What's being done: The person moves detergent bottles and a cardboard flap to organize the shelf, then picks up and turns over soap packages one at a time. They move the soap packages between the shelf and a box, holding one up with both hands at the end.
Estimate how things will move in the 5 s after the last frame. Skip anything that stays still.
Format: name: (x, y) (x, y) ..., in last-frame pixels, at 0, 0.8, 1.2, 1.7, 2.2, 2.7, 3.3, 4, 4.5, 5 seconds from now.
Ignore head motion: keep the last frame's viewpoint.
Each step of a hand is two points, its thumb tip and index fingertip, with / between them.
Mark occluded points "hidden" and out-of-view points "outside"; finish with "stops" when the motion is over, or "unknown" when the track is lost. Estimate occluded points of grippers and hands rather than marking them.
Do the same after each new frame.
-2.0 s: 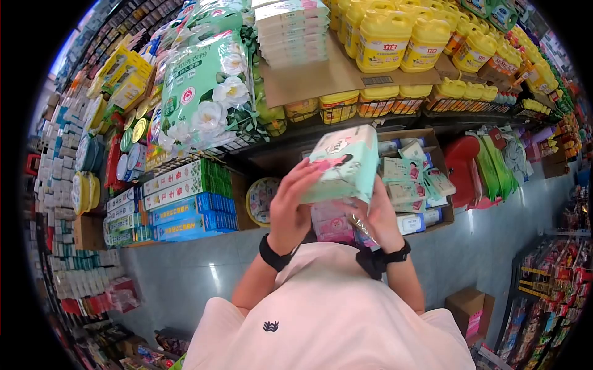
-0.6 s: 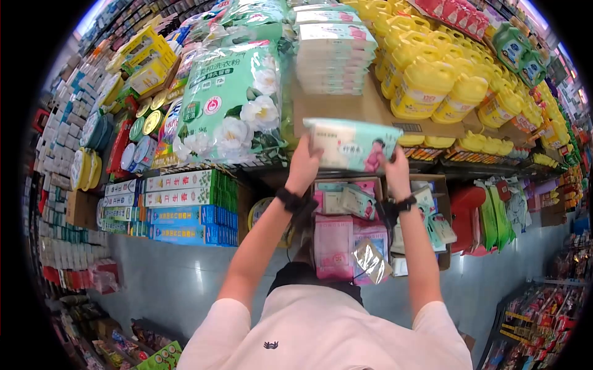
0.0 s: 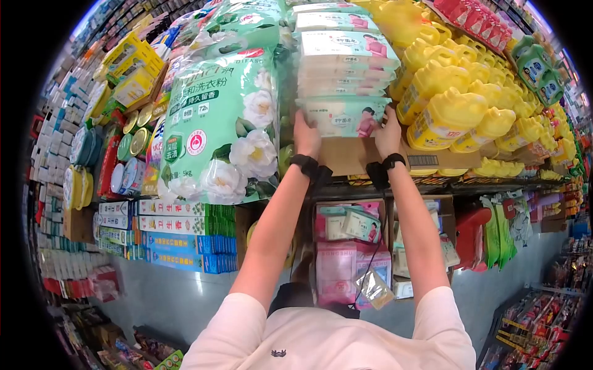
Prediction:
mint green soap package: (360, 226) (360, 226) (360, 226) (358, 227) (375, 229) (393, 289) (340, 275) (361, 322) (371, 322) (357, 319)
left hand: (314, 122)/(307, 111) (352, 206)/(349, 184) (344, 232)/(338, 222) (351, 228)/(343, 214) (348, 231)/(347, 216) (339, 293)/(339, 273) (290, 313)/(299, 295) (295, 331)/(299, 303) (300, 338)/(312, 303) (304, 337)/(316, 314)
right hand: (372, 121)/(384, 106) (395, 211)/(392, 205) (370, 236)/(370, 240) (369, 231)/(375, 235) (398, 241)/(403, 234) (443, 305)/(444, 290) unknown

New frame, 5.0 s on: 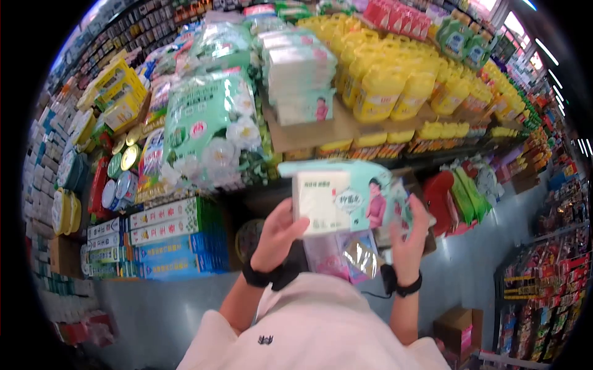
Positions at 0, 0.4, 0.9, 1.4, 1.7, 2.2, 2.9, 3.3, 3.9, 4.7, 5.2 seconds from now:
mint green soap package: (343, 198) (376, 194) (364, 186) (370, 188) (369, 191) (370, 195) (359, 192) (380, 199) (310, 87) (303, 77) (304, 81)
left hand: (305, 221)/(310, 199) (361, 244)/(356, 201) (319, 206)/(329, 184) (317, 211)/(328, 184) (312, 210)/(324, 185) (312, 214)/(321, 185) (336, 223)/(326, 191) (354, 225)/(342, 191) (287, 92)/(278, 87) (283, 88)/(270, 80) (301, 114)/(294, 101)
right hand: (388, 225)/(402, 202) (363, 221)/(376, 198) (413, 219)/(399, 198) (431, 219)/(418, 196) (430, 220)/(418, 197) (434, 221)/(420, 196) (383, 234)/(404, 202) (398, 212)/(400, 200) (334, 85)/(336, 83) (326, 83)/(333, 78) (344, 129)/(345, 123)

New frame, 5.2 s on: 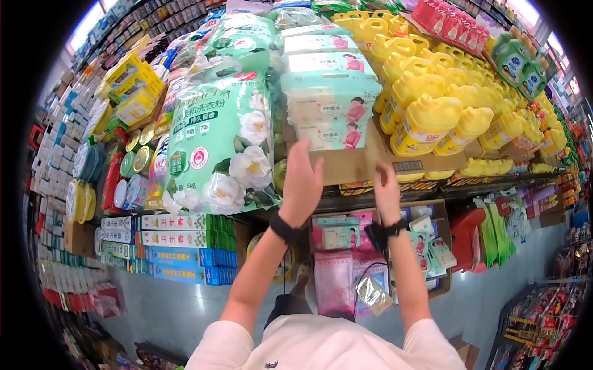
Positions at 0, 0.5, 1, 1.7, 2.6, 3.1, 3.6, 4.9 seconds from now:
mint green soap package: (337, 234) (337, 234) (339, 233) (363, 240) (421, 286) (417, 258) (393, 281) (390, 279)
left hand: (320, 163)/(310, 143) (329, 256)/(325, 251) (331, 243)/(322, 238) (337, 249)/(333, 244) (358, 283)/(370, 274) (333, 276)/(357, 272) (332, 281)/(347, 254) unknown
right hand: (375, 175)/(378, 165) (356, 264)/(355, 260) (350, 231)/(355, 234) (386, 251)/(391, 247) (449, 312)/(452, 291) (424, 279)/(419, 262) (436, 300)/(445, 275) (437, 310)/(445, 284)

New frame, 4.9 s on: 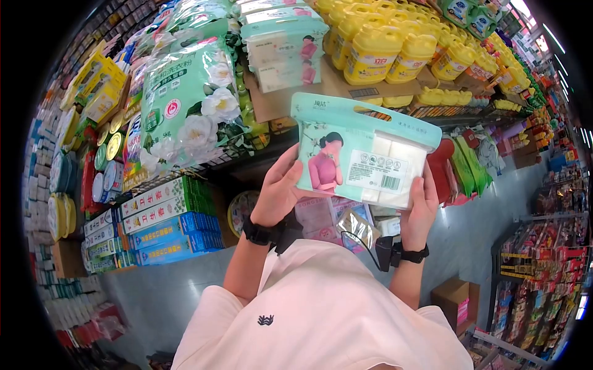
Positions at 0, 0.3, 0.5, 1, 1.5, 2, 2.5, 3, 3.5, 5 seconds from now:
mint green soap package: (363, 154) (364, 154) (363, 155) (363, 158) (350, 150) (350, 162) (326, 136) (301, 84) (294, 78) (293, 78)

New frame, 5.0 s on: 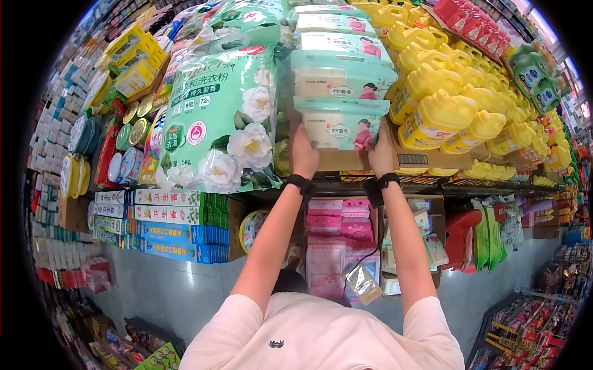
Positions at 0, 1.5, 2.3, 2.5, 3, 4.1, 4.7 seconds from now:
mint green soap package: hidden (410, 234) (418, 245) (420, 253) (398, 248) (365, 269) (389, 286)
left hand: (314, 143)/(307, 124) (383, 241)/(380, 233) (404, 239)/(403, 228) (401, 247)/(402, 233) (361, 252)/(360, 228) (312, 279)/(310, 250) (346, 309)/(352, 257)
right hand: (366, 144)/(376, 127) (414, 262)/(416, 263) (425, 262)/(427, 265) (427, 273)/(430, 274) (425, 265)/(430, 249) (419, 284)/(417, 265) (384, 302)/(419, 285)

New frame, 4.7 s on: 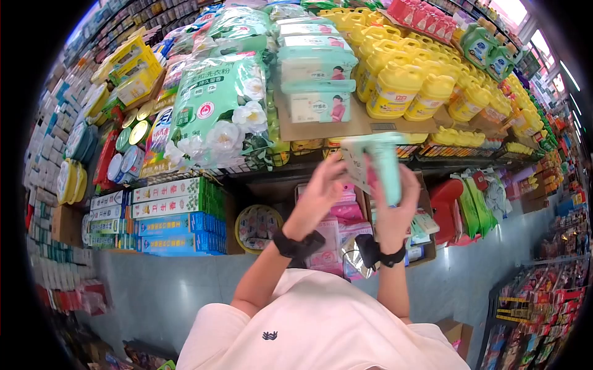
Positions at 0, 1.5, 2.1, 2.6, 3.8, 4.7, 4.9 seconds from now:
mint green soap package: (372, 166) (368, 196) (368, 196) (364, 204) (369, 173) (329, 103) (321, 80)
left hand: (342, 182)/(339, 155) (322, 193)/(336, 181) (326, 199)/(339, 182) (319, 195)/(333, 186) (363, 204)/(358, 174) (300, 104)/(295, 91) (293, 81)/(285, 70)
right hand: (374, 185)/(398, 167) (420, 210)/(418, 198) (416, 211)/(429, 193) (421, 208)/(429, 194) (345, 227)/(381, 186) (359, 117)/(361, 113) (351, 88)/(352, 83)

